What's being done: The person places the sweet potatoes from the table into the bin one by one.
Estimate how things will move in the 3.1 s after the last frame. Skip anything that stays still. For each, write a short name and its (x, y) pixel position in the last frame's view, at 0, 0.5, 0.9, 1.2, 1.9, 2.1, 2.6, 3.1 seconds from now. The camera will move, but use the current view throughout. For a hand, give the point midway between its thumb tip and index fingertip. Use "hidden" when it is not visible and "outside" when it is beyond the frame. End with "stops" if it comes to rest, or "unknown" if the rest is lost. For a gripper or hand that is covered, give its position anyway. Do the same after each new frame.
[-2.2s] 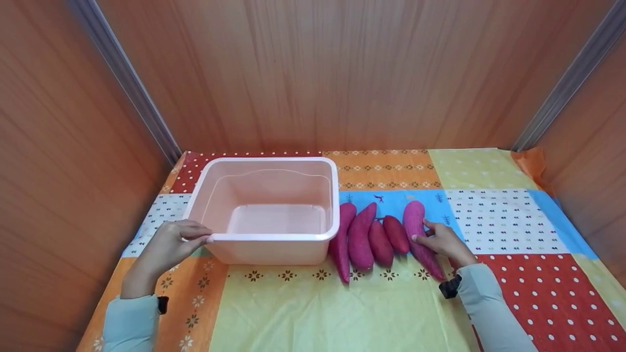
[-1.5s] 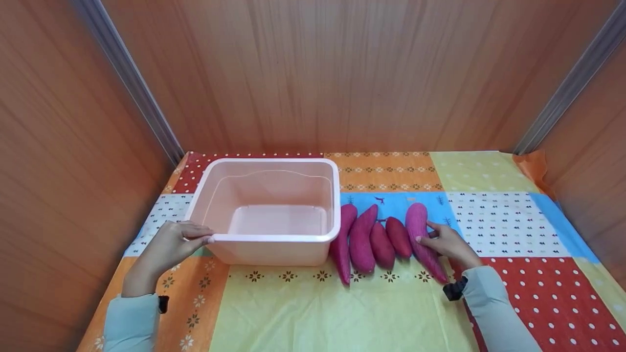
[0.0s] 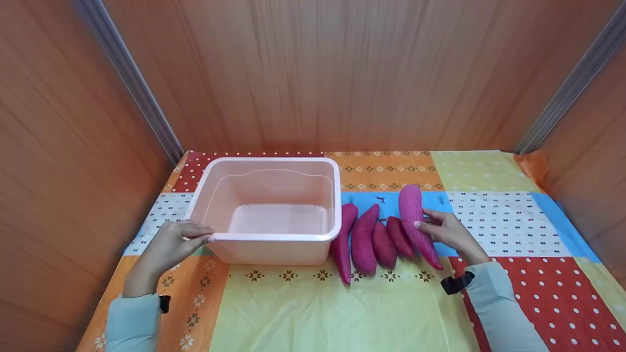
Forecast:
long magenta sweet potato: (415, 226) (408, 218) (399, 211) (393, 203) (369, 189) (362, 185) (345, 178) (332, 173)
right hand: (414, 216) (405, 207) (396, 200) (390, 194) (364, 179) (357, 177) (340, 170) (327, 164)

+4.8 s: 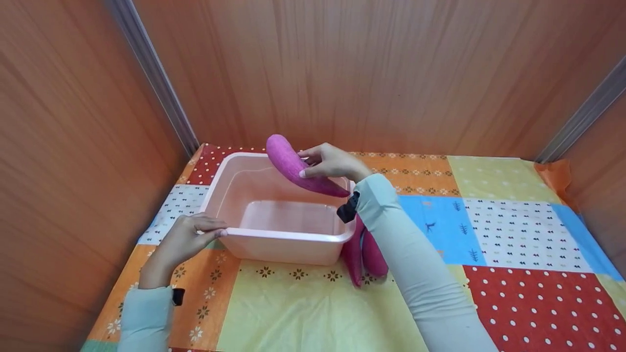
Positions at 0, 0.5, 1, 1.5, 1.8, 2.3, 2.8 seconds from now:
long magenta sweet potato: (297, 172) (291, 179) (292, 184) (290, 191) (279, 214) stops
right hand: (293, 166) (286, 175) (289, 182) (289, 188) (291, 190) (289, 190) (289, 185)

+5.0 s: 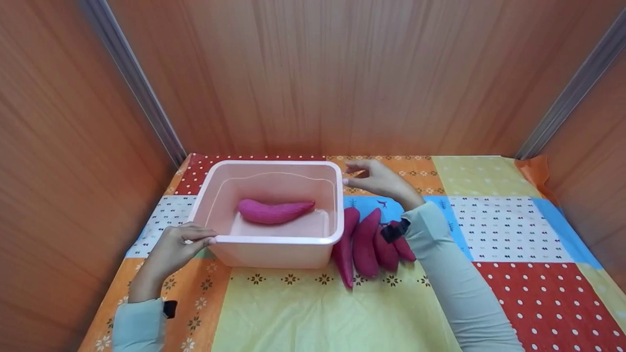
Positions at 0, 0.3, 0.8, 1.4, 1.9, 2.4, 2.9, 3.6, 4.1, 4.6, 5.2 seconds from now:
right hand: (338, 174) (357, 178) (385, 195) (403, 215) (400, 225) (392, 230) stops

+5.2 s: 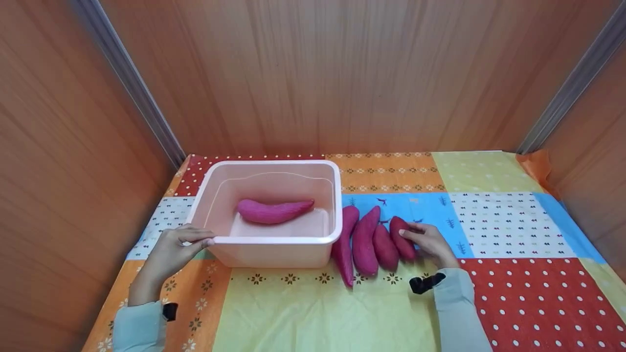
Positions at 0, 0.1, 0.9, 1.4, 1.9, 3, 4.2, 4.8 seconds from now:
short dark red sweet potato: (402, 238) (403, 237) (397, 224) (391, 214) (382, 202) (367, 186) (341, 180) (327, 179)
right hand: (397, 227) (397, 226) (391, 213) (384, 204) (376, 192) (359, 177) (330, 170) (316, 169)

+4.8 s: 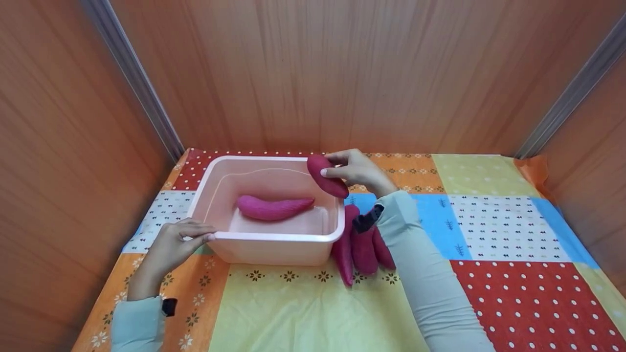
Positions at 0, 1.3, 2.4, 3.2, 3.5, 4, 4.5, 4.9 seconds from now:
short dark red sweet potato: (327, 177) (304, 178) (300, 189) (303, 193) (304, 193) (304, 194) (301, 225) (301, 225)
right hand: (316, 167) (291, 169) (285, 181) (288, 186) stops

